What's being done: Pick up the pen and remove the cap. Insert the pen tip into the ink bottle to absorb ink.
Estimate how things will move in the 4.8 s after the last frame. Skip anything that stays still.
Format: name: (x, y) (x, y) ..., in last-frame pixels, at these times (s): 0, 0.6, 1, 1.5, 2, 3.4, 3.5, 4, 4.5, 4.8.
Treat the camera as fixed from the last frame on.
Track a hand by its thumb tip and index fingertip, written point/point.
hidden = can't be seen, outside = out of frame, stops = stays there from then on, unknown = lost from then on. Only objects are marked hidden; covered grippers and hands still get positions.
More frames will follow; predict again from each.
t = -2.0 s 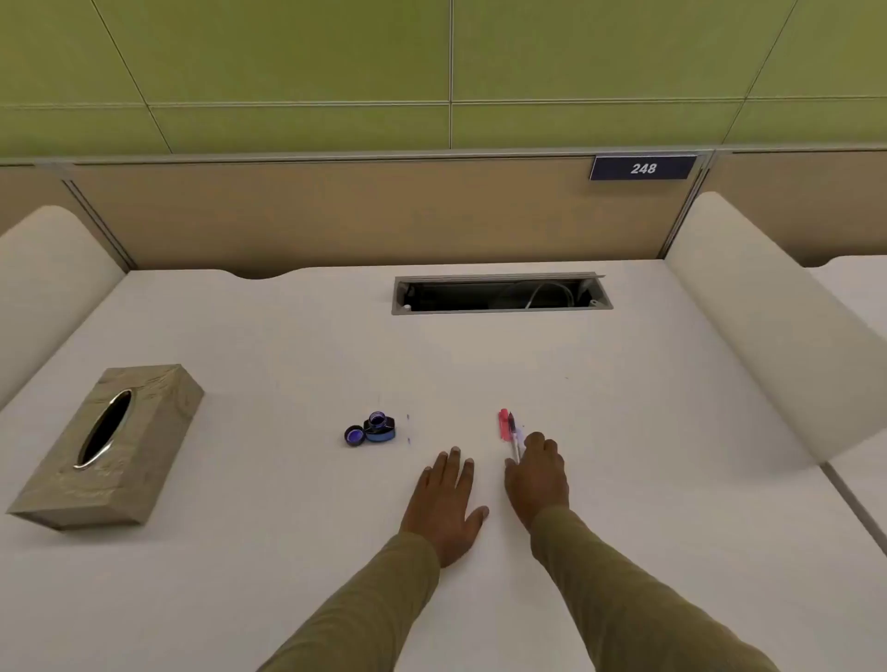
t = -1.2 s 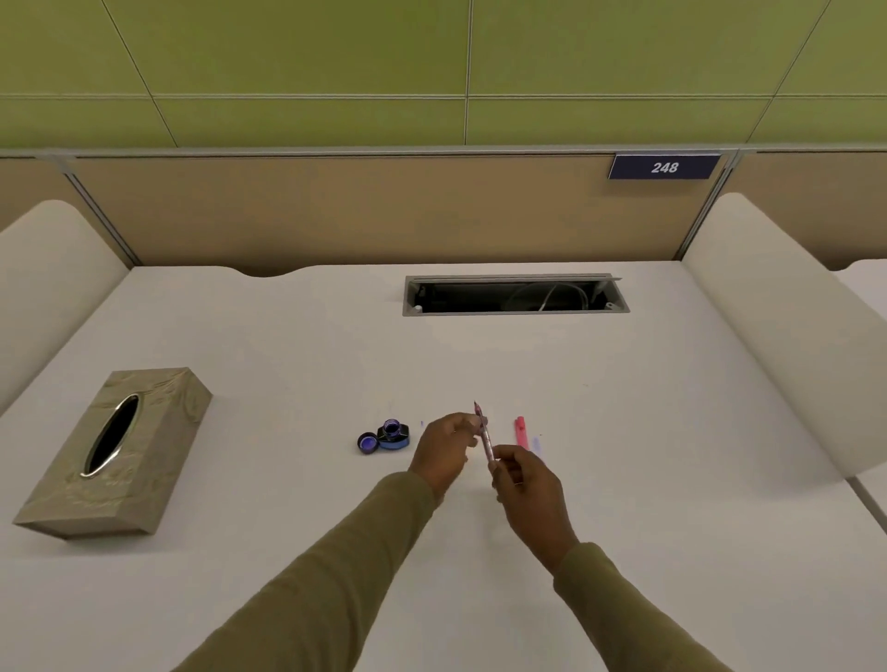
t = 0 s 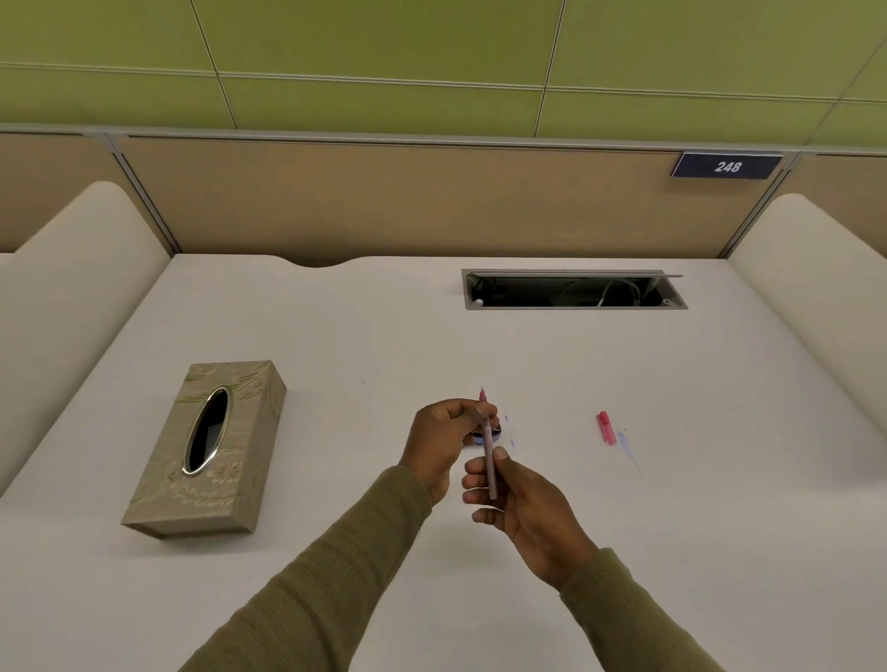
pink-tipped fountain pen with ink converter: (488, 434) (521, 432) (542, 431) (556, 428) (563, 426) (562, 425) (562, 427) (564, 427) (541, 405) (524, 392)
silvery patterned pen barrel: (492, 472) (539, 471) (566, 470) (586, 465) (597, 465) (635, 438) (631, 437) (633, 437) (645, 446) hidden
left hand: (484, 409)/(495, 412) (516, 407)/(527, 411) (536, 404)/(549, 407) (550, 402)/(558, 405) (555, 398)/(567, 399) (553, 398)/(560, 399) (554, 400)/(562, 401) (556, 398)/(563, 400) (524, 388)/(534, 384) (468, 384)/(464, 373)
right hand: (502, 450)/(465, 471) (536, 440)/(509, 451) (554, 440)/(528, 452) (572, 439)/(544, 452) (574, 442)/(556, 448) (627, 447)/(629, 442) (624, 446)/(628, 439) (623, 441)/(635, 434) (573, 432)/(559, 429) (565, 387)/(557, 388)

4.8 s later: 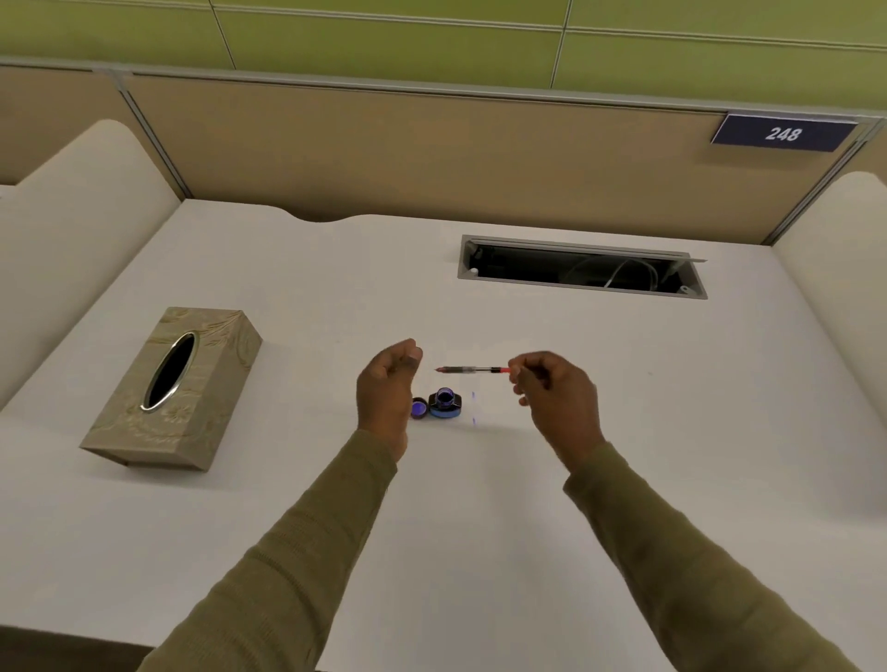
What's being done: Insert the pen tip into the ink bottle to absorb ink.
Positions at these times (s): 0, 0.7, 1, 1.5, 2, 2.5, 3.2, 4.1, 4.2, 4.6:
pink-tipped fountain pen with ink converter: (475, 370) (450, 379) (448, 381) (447, 381) (448, 378) stops
left hand: (416, 354)/(417, 343) (448, 383)/(450, 379) stops
right hand: (520, 370)/(510, 369) (464, 349)/(459, 356) (460, 351)/(455, 356) (462, 357)/(455, 358) (457, 355)/(453, 350) stops

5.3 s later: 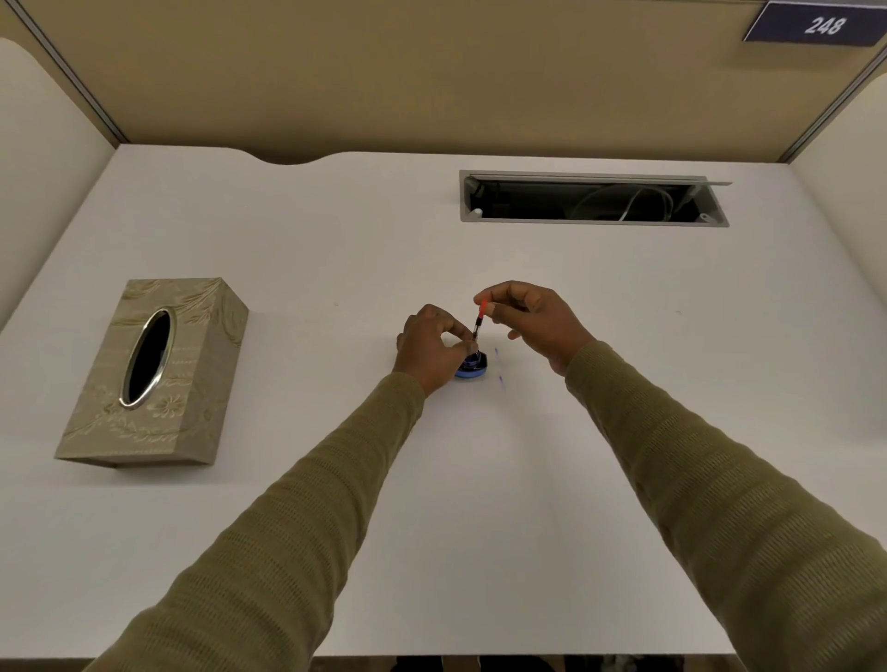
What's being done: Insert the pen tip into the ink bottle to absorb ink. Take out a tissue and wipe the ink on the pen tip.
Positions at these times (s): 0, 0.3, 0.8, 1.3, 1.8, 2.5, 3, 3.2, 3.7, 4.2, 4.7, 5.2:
pink-tipped fountain pen with ink converter: (477, 328) (477, 329) (476, 330) (477, 332) (476, 330) (477, 327) (477, 324) (477, 324) (480, 318) (494, 334) stops
left hand: (476, 344)/(471, 341) (476, 344)/(473, 340) (476, 344)/(471, 340) (476, 347)/(471, 342) (476, 344)/(472, 339) (478, 340)/(473, 335) (476, 339)/(471, 336) (477, 339)/(472, 334) (476, 334)/(474, 329) (449, 329)/(447, 311) (234, 309)/(237, 309) (143, 362)/(146, 349)
right hand: (489, 304)/(479, 301) (483, 308)/(481, 304) (485, 308)/(477, 305) (484, 311)/(484, 311) (485, 310)/(481, 305) (486, 300)/(481, 299) (489, 296)/(481, 296) (489, 295)/(482, 296) (492, 298)/(486, 295) (518, 319)/(512, 319) stops

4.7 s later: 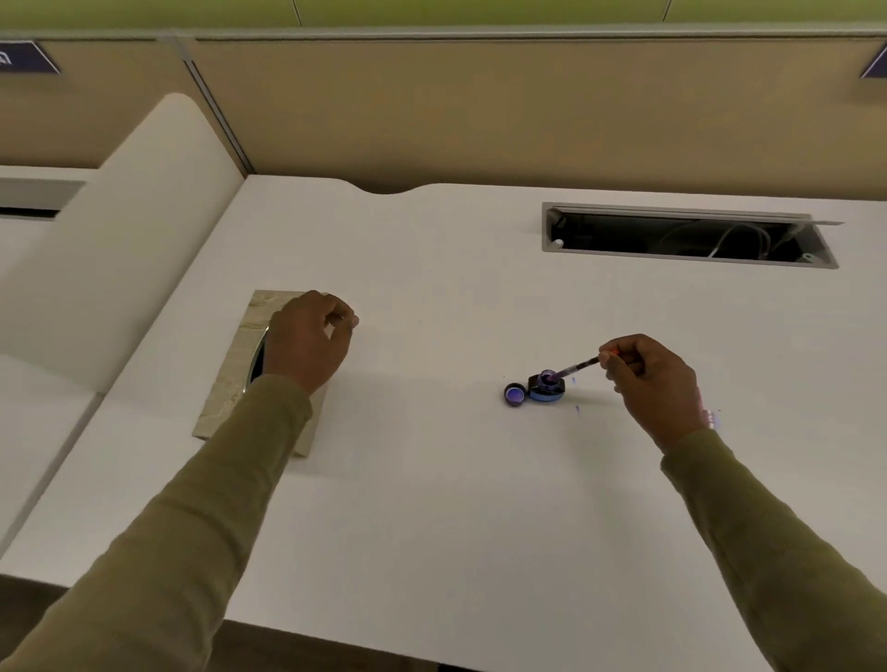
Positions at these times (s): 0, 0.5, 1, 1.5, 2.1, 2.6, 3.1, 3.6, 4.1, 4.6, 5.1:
left hand: (346, 321)/(348, 322) (262, 361)/(266, 350) (266, 356)/(281, 323) (269, 348)/(278, 328) (271, 344)/(278, 334) (274, 343)/(277, 337) (269, 351)/(276, 337) (274, 347)/(280, 338) (266, 367)/(264, 371) (258, 376)/(261, 373) (261, 372)/(266, 365)

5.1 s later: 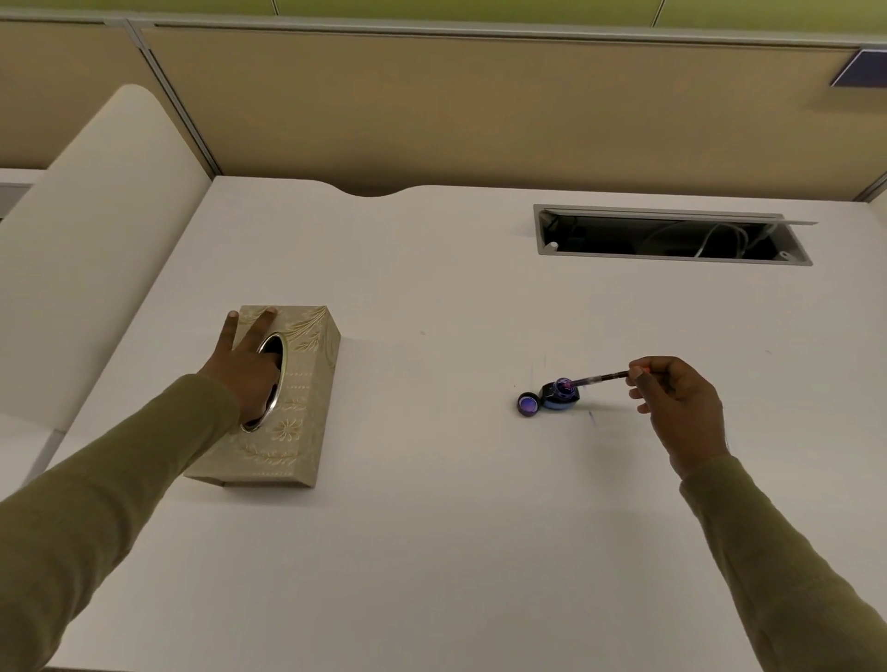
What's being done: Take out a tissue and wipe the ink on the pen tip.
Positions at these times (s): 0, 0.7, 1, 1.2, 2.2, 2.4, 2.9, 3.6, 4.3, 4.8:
left hand: (255, 397)/(260, 388) (255, 400)/(263, 387) (255, 401)/(261, 389) (257, 390)/(264, 377) (245, 395)/(263, 361) (249, 394)/(263, 366) (256, 382)/(262, 387) (249, 374)/(235, 371) (259, 367)/(260, 361) (269, 382)/(251, 367)

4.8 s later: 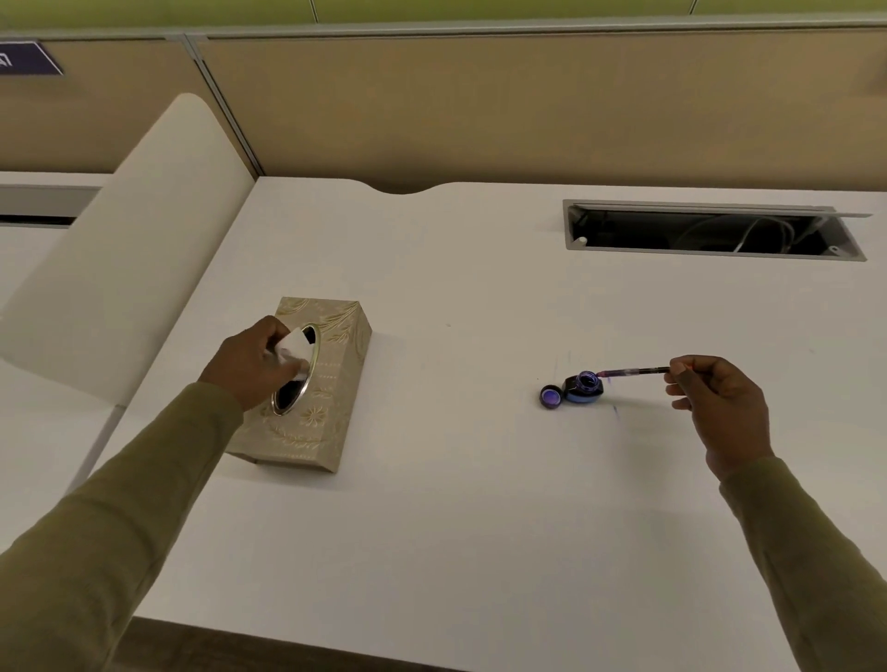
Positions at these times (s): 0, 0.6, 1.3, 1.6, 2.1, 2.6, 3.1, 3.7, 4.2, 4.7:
pink-tipped fountain pen with ink converter: (635, 371) (638, 369) (589, 391) (585, 405) (612, 420) (607, 439) (600, 426) (590, 438) (589, 449) (607, 434)
white tissue: (294, 349) (291, 332) (519, 405) (539, 397) (558, 409) (550, 414) (556, 450) (575, 443) (568, 448) (542, 434)
left hand: (303, 366)/(287, 351) (285, 309)/(277, 318) (499, 376)/(510, 379) (513, 383)/(537, 379) (561, 424)/(565, 403) (543, 422)/(554, 406) (544, 445)/(551, 425) (566, 450)/(574, 425) (563, 445)/(561, 440) (535, 432)/(536, 430)
right hand: (680, 365)/(674, 362) (685, 366)/(678, 362) (647, 395)/(628, 389) (636, 408)/(625, 406) (644, 418)/(628, 417) (624, 443)/(618, 443) (629, 437)/(622, 438) (615, 451)/(611, 450) (613, 459)/(610, 459) (634, 444)/(628, 444)

